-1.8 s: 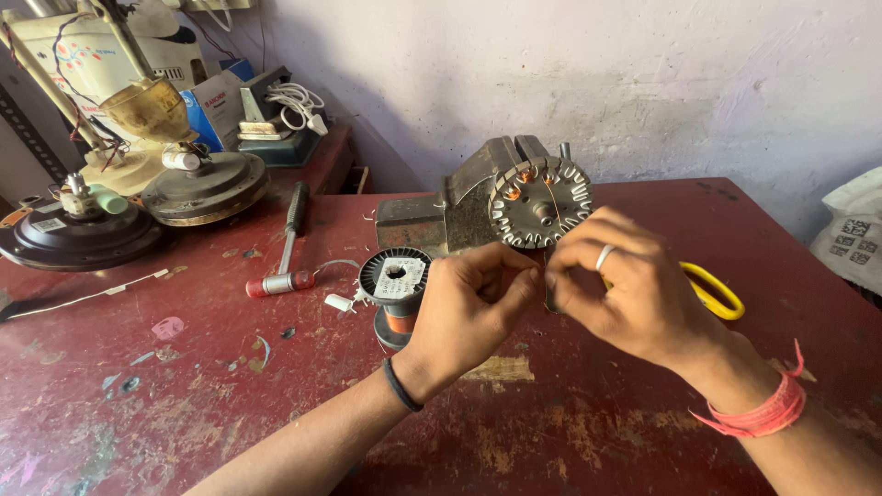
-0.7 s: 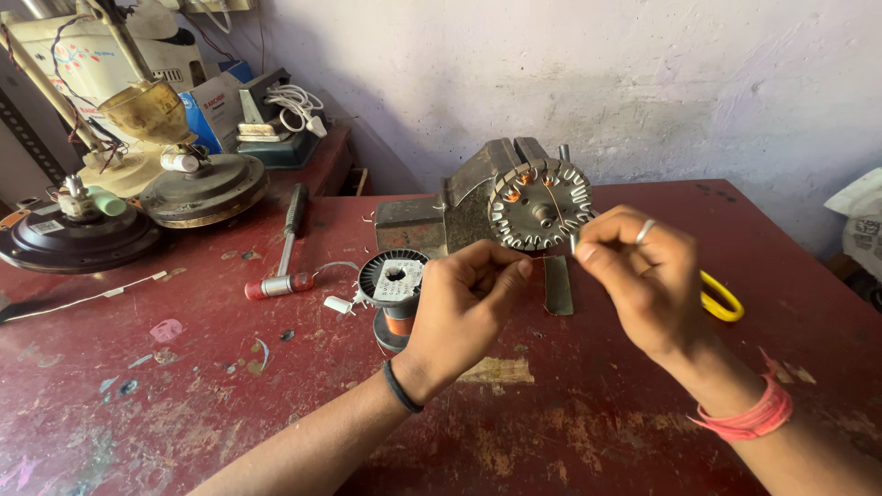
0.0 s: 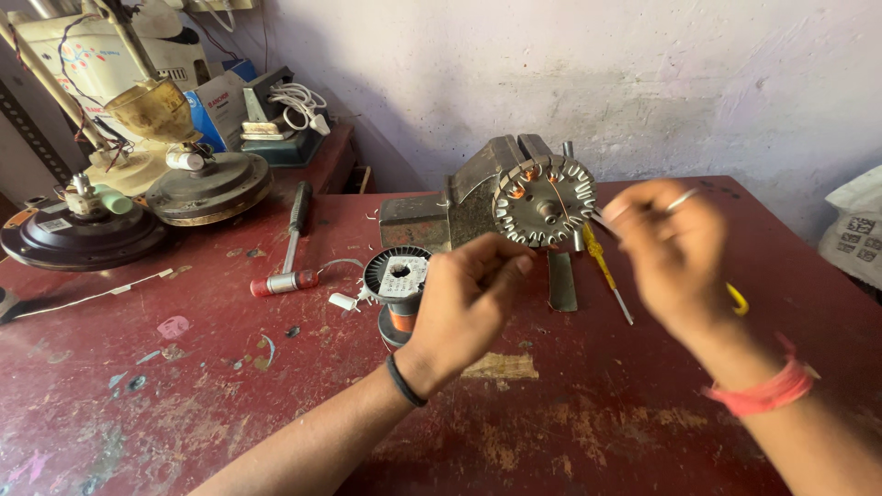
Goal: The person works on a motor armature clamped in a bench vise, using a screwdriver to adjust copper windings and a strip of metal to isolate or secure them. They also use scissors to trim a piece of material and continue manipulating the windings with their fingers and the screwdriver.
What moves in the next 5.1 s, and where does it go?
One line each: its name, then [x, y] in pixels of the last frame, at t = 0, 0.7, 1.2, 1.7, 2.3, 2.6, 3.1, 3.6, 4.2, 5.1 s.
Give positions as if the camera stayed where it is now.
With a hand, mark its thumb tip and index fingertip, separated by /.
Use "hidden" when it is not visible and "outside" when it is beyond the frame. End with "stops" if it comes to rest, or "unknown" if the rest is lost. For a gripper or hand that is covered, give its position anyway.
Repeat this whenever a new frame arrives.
yellow-handled scissors: [730, 293] [663, 261] [687, 196] [590, 203] [534, 243] [535, 243] [535, 240] [684, 191] [671, 244] [685, 267]
thin copper wire: [551, 244] [515, 224] [509, 224] [486, 214] [470, 223] [470, 220] [472, 214] [501, 226] [501, 226] [540, 253]
left hand: [521, 268]/[529, 270] [486, 223]/[492, 215] [474, 220]/[486, 213] [472, 215]/[473, 209] [471, 215]/[472, 221] [472, 216]/[472, 218] [472, 215]/[471, 211] [472, 229]/[484, 230] [493, 227]/[494, 232] [531, 271]/[525, 262]
right hand: [617, 212]/[614, 215] [662, 289]/[680, 242] [699, 187]/[684, 176] [571, 285]/[579, 207] [530, 337]/[534, 242] [531, 330]/[537, 241] [539, 321]/[548, 246] [651, 227]/[702, 189] [664, 275]/[677, 244] [552, 265]/[551, 246]

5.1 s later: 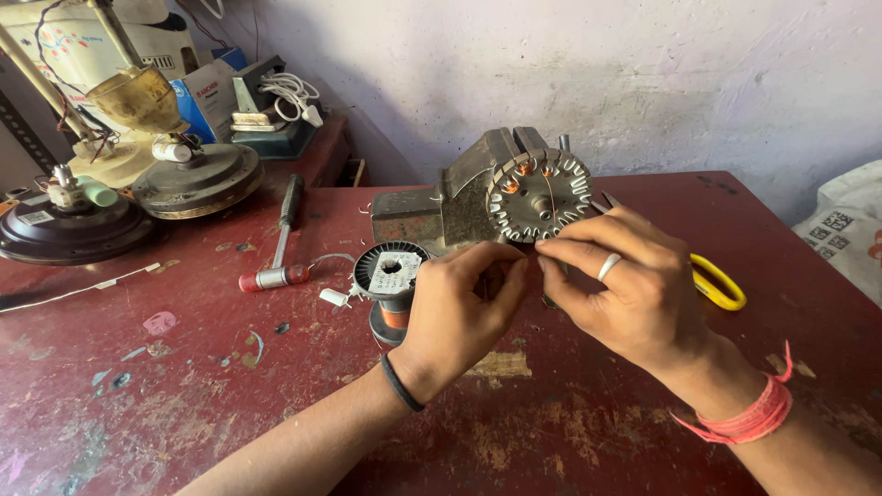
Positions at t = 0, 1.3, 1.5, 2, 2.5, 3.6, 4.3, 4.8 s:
left hand: [525, 268]/[519, 258] [535, 272]/[533, 272] [539, 276]/[536, 275] [530, 269]/[526, 271] [533, 271]/[532, 272] [532, 265]/[537, 283] stops
right hand: [547, 261]/[546, 242] [561, 262]/[547, 260] [559, 258]/[544, 261] [558, 259]/[554, 245] [551, 265]/[549, 254] [562, 259]/[546, 262] stops

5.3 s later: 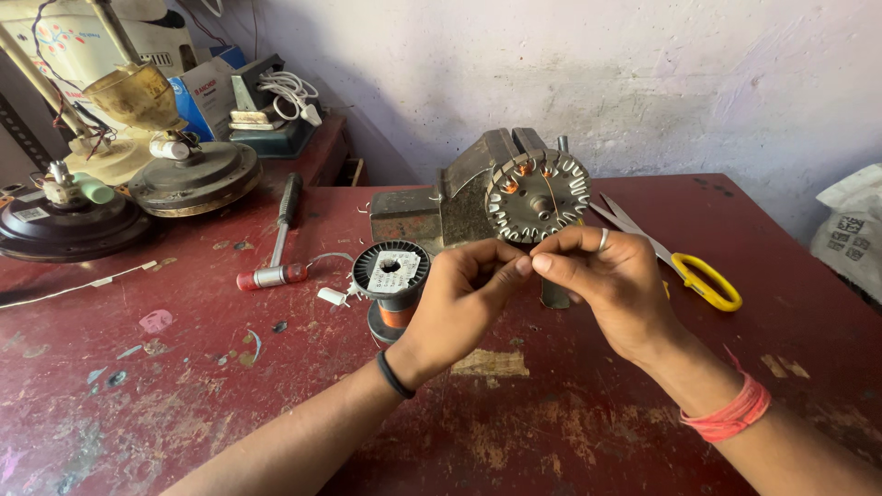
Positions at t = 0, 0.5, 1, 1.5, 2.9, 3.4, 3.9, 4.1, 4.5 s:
thin copper wire: [531, 256] [532, 258] [517, 246] [550, 236] [529, 256] [523, 256] stops
left hand: [528, 264]/[534, 275] [531, 270]/[525, 267] [484, 253]/[504, 248] [471, 235]/[473, 222] [519, 260]/[523, 259] [511, 260]/[511, 267] [508, 257]/[506, 267] stops
right hand: [547, 266]/[535, 261] [545, 266]/[538, 258] [533, 267]/[529, 247] [580, 249]/[610, 287] [534, 277]/[541, 225] [542, 268]/[533, 246] [539, 267]/[534, 251] [538, 269]/[538, 255] [537, 272]/[538, 246]

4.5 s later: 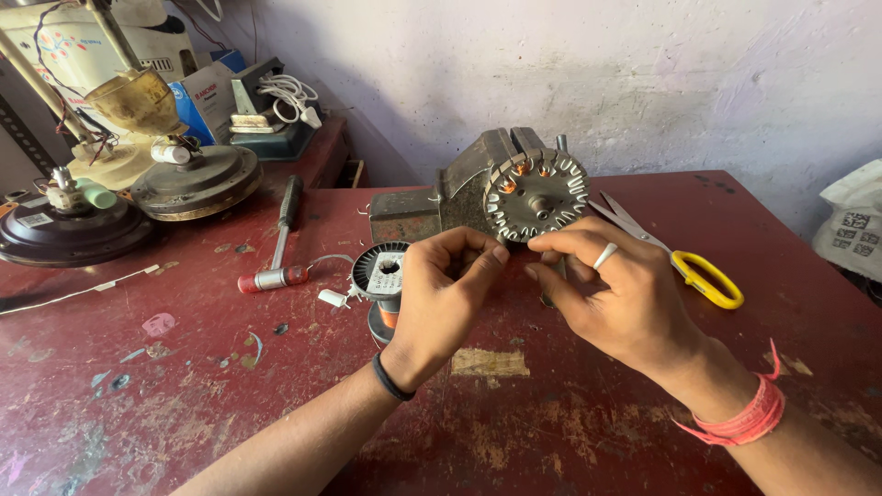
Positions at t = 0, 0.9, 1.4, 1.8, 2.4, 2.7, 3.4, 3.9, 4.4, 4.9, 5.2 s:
left hand: [503, 251]/[504, 261] [510, 259]/[507, 267] [506, 256]/[504, 267] [505, 257]/[501, 264] [503, 254]/[501, 261] [505, 256]/[503, 263] [505, 257]/[503, 264] [503, 253]/[501, 261] [496, 249]/[498, 253] [495, 248]/[496, 256] [483, 249]/[482, 261]
right hand: [537, 272]/[537, 245] [539, 273]/[538, 254] [537, 273]/[530, 263] [537, 273]/[536, 266] [549, 275]/[533, 264] [544, 276]/[530, 263] [562, 275]/[536, 270] [542, 281]/[532, 271] [531, 283]/[536, 240] [539, 264]/[535, 253] [546, 268]/[550, 265]

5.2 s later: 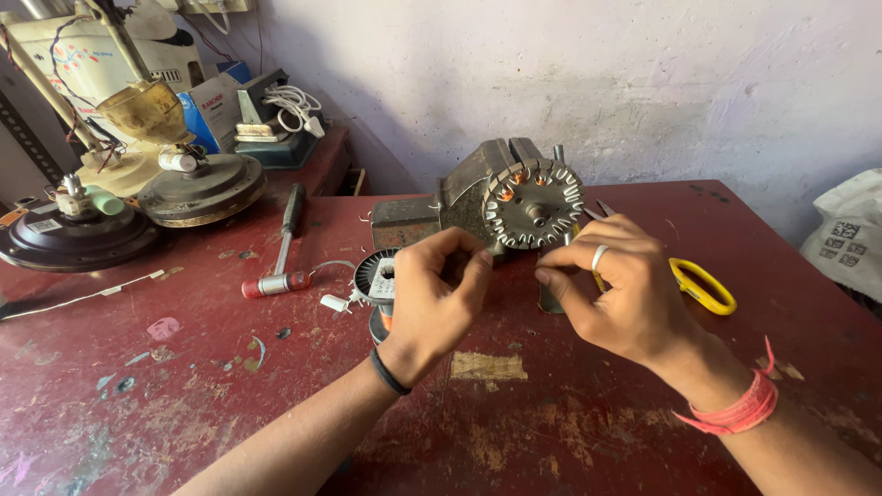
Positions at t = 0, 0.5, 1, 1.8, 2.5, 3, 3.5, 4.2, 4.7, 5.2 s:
thin copper wire: [515, 262] [547, 205] [571, 205] [569, 138] [561, 159] [547, 182] [543, 182] [545, 191] [553, 212] [556, 230]
left hand: [482, 256]/[481, 267] [476, 213]/[471, 197] [538, 190]/[539, 165] [550, 191]/[550, 154] [519, 192]/[535, 163] [501, 188]/[539, 146] [505, 194]/[551, 145] [519, 187]/[538, 156] [539, 171]/[537, 174] [547, 186]/[535, 170]
right hand: [544, 275]/[548, 271] [576, 210]/[590, 190] [593, 212]/[595, 209] [578, 121]/[582, 125] [580, 153]/[581, 155] [554, 185]/[561, 186] [552, 187]/[555, 184] [560, 196]/[566, 196] [557, 231]/[565, 227] [562, 255]/[571, 253]

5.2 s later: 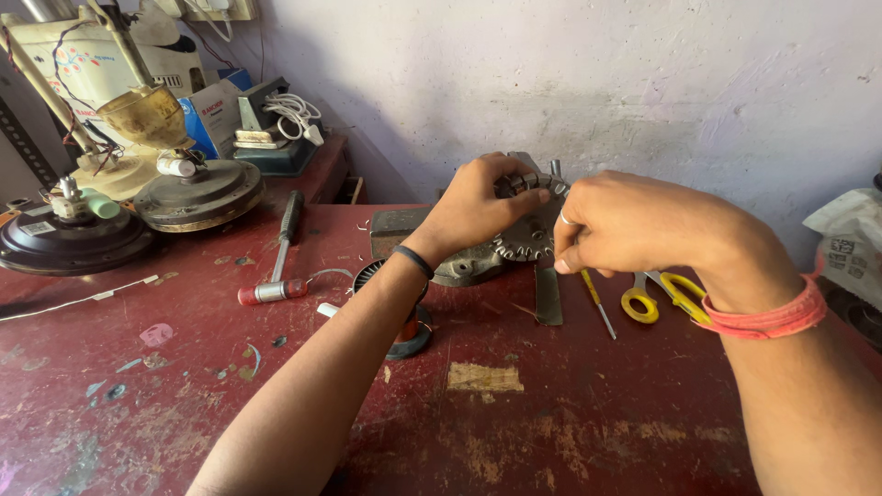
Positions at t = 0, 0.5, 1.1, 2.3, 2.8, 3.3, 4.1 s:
thin copper wire: [553, 242] [529, 191] [535, 227] [544, 228] [535, 195] [534, 197] [536, 214]
left hand: [544, 199]/[532, 183] [517, 167]/[509, 168] [592, 318]/[531, 332] [534, 281]/[538, 307] [527, 203]/[514, 230] [527, 208]/[509, 237] [536, 236]/[519, 252]
right hand: [558, 268]/[567, 266] [594, 168]/[580, 127] [546, 204]/[528, 154] [540, 217]/[534, 206] [544, 189]/[544, 167] [542, 198]/[526, 171] [550, 196]/[537, 173]

